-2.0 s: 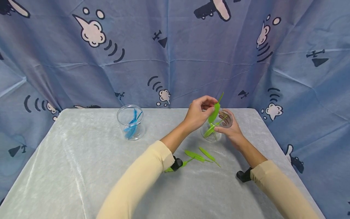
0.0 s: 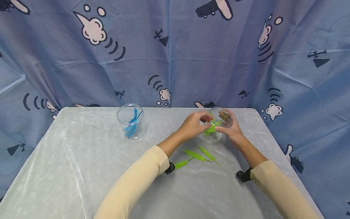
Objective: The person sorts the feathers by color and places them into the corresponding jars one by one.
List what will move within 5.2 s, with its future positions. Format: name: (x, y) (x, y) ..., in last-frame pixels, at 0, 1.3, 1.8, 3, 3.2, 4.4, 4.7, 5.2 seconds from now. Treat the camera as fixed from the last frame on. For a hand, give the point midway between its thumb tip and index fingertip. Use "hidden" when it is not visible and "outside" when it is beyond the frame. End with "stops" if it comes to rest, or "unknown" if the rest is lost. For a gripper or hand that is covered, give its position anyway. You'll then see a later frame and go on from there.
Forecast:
green feather: (181, 164) (180, 165) (184, 163) (192, 158) (195, 157) (215, 118) (218, 114) (220, 117)
left hand: (217, 123) (190, 161) (190, 160) (197, 152) (200, 150) (221, 115) (225, 110) (226, 113)

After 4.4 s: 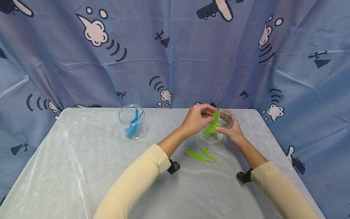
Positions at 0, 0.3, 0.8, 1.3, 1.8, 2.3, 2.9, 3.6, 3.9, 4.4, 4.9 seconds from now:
green feather: (215, 119) (219, 115) (220, 118) (220, 119) (220, 124) (219, 126) (219, 126) hidden hidden hidden hidden
green feather: (197, 156) (197, 156) (197, 156) (197, 156) (197, 156) (197, 156) (197, 156) (197, 157) (197, 157) (198, 157) (197, 147)
left hand: (221, 115) (226, 110) (227, 113) (225, 117) (226, 119) (225, 120) (209, 139) (200, 154) (198, 153) (197, 151) (197, 138)

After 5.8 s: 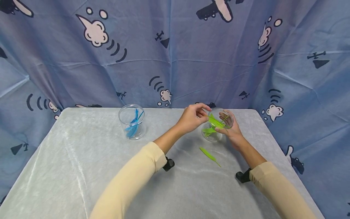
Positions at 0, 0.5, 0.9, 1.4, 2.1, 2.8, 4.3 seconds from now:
green feather: (216, 122) (221, 116) (221, 116) (220, 119) (223, 124) stops
left hand: (215, 115) (219, 109) (220, 108) (221, 110) (227, 116) (218, 121) (208, 149)

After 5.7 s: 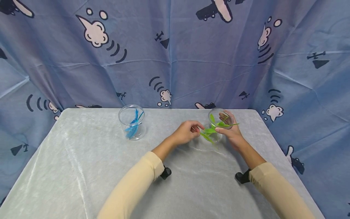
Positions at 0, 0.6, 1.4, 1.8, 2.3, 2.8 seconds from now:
green feather: (208, 139) (207, 122) (216, 114) (220, 118) (224, 123) (224, 125)
left hand: (207, 132) (207, 114) (215, 106) (221, 112) (229, 119) (229, 121)

